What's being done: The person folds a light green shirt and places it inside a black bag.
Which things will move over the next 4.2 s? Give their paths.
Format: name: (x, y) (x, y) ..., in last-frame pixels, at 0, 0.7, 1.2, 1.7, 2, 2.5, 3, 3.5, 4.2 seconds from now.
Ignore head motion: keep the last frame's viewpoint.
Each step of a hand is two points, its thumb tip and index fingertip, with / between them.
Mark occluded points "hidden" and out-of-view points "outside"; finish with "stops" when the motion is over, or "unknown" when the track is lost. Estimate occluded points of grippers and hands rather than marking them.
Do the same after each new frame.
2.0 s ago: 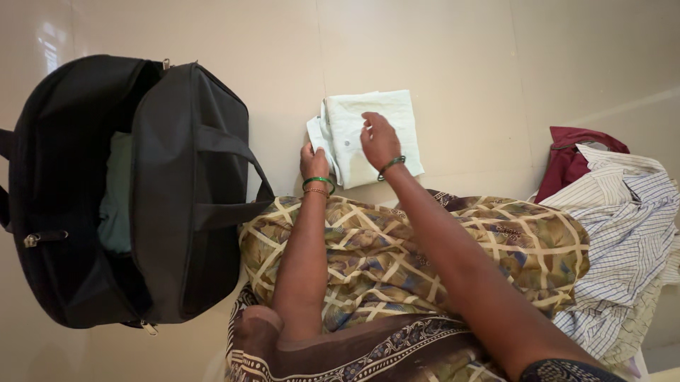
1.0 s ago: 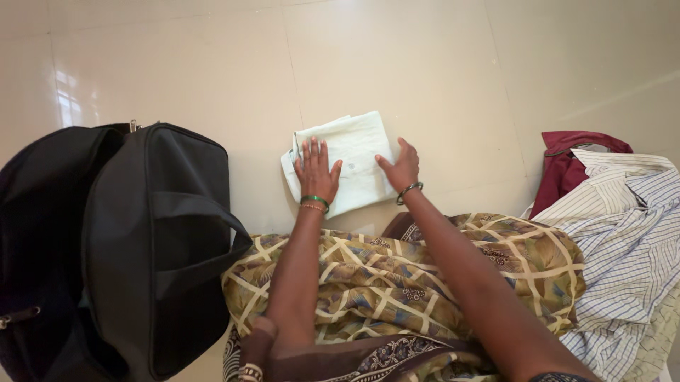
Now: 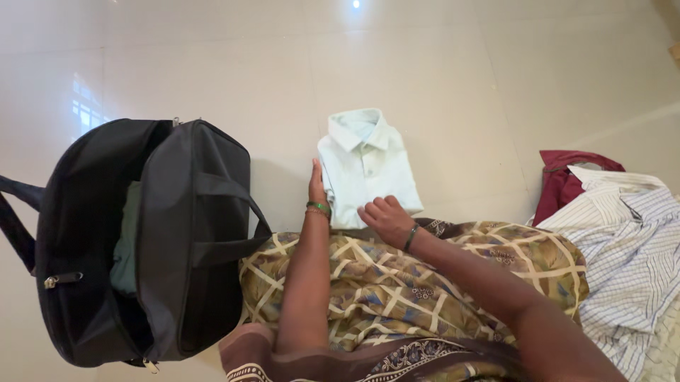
light green shirt: (367, 170) (362, 175) (357, 177) (357, 176) (357, 179) (355, 176) (352, 174) (353, 177) (350, 179)
left hand: (312, 161)/(333, 155) (326, 186)/(319, 181) (325, 188)/(322, 192) (322, 188)/(319, 194) (324, 192)/(321, 193) (349, 183)/(324, 165) (345, 181)/(316, 165) (323, 170)/(300, 161) (315, 161)/(303, 161)
right hand: (374, 218)/(361, 208) (399, 180)/(405, 168) (393, 181)/(394, 178) (394, 181)/(396, 180) (397, 179)/(400, 178) (367, 185)/(379, 159) (369, 183)/(383, 159) (378, 170)/(390, 154) (375, 153)/(384, 152)

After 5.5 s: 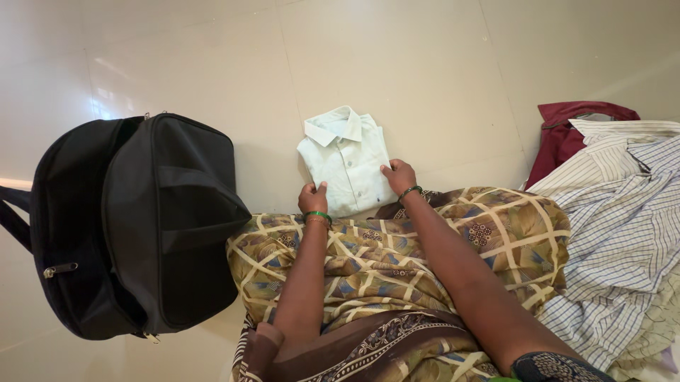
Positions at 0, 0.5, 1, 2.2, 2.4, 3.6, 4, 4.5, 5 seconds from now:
light green shirt: (347, 162) (346, 164) (345, 164) (344, 169) (347, 169) (360, 157) (319, 235) (304, 274) (301, 275)
left hand: (323, 182)/(319, 189) (321, 186)/(319, 189) (317, 183)/(303, 175) (323, 178)/(304, 174) (327, 177)/(317, 181) (322, 155)/(326, 150) (273, 233)/(279, 221) (264, 275)/(267, 262) (281, 296)/(232, 265)
right hand: (382, 168)/(386, 169) (383, 169)/(387, 171) (383, 165)/(391, 165) (372, 159)/(389, 146) (373, 160)/(384, 154) (397, 144)/(397, 125) (360, 218)/(355, 193) (334, 262)/(330, 241) (332, 266)/(328, 239)

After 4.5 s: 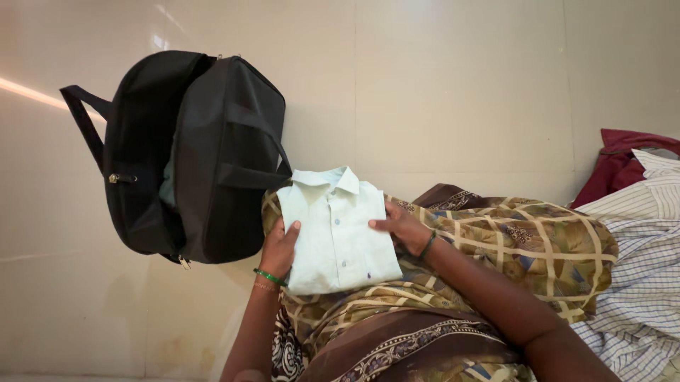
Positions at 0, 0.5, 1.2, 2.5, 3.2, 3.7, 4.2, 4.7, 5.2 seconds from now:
light green shirt: (337, 231) (338, 229) (322, 231) (325, 223) (316, 230) (319, 231) (325, 229) (322, 230) (321, 223)
left hand: (299, 221)/(303, 212) (318, 242)/(278, 201) (296, 245)/(296, 225) (302, 252)/(314, 215) (290, 254)/(298, 219) (287, 252)/(299, 221) (298, 246)/(297, 219) (312, 245)/(294, 211) (313, 252)/(326, 217)
right hand: (370, 225)/(366, 207) (367, 229)/(366, 203) (344, 254)/(334, 219) (354, 221)/(361, 182) (325, 264)/(307, 239) (355, 220)/(364, 205) (354, 221)/(362, 207) (345, 219)/(348, 197) (344, 224)/(345, 194)

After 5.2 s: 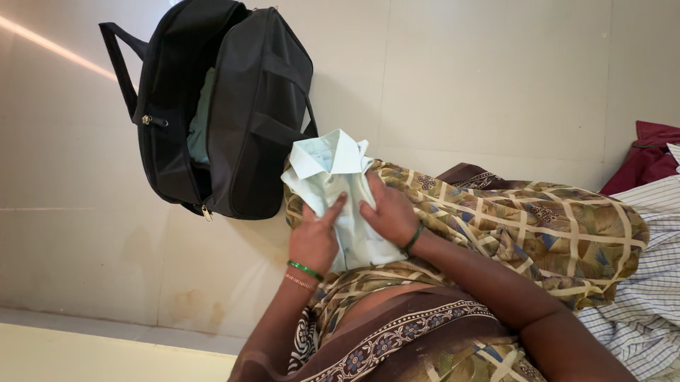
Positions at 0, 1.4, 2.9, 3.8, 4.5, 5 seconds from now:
light green shirt: (340, 199) (322, 198) (171, 166) (255, 93) (260, 108) (248, 101)
black duffel bag: (223, 111) (223, 111) (223, 111) (229, 92) (228, 84) (226, 75)
left hand: (329, 227)/(347, 193) (333, 208)/(325, 216) (181, 205)/(171, 204) (253, 116)/(249, 107) (232, 111)/(236, 99) (212, 101)/(215, 97)
right hand: (363, 202)/(367, 171) (335, 235)/(322, 194) (369, 176)/(359, 172) (301, 154)/(291, 136) (305, 157)/(292, 136) (311, 159)/(298, 137)

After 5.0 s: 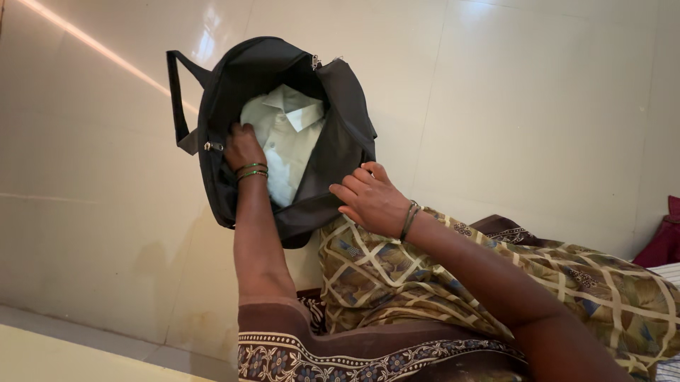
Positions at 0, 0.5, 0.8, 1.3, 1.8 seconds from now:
black duffel bag: (285, 140) (295, 130) (289, 127) (295, 130) (293, 134)
left hand: (248, 134)/(251, 131) (309, 136)/(280, 109) (308, 140)/(276, 115) (307, 170)/(280, 131) (290, 186)/(267, 142)
right hand: (342, 211)/(333, 189) (339, 216)/(334, 198) (342, 221)/(336, 202) (342, 215)/(335, 195) (345, 217)/(335, 194)

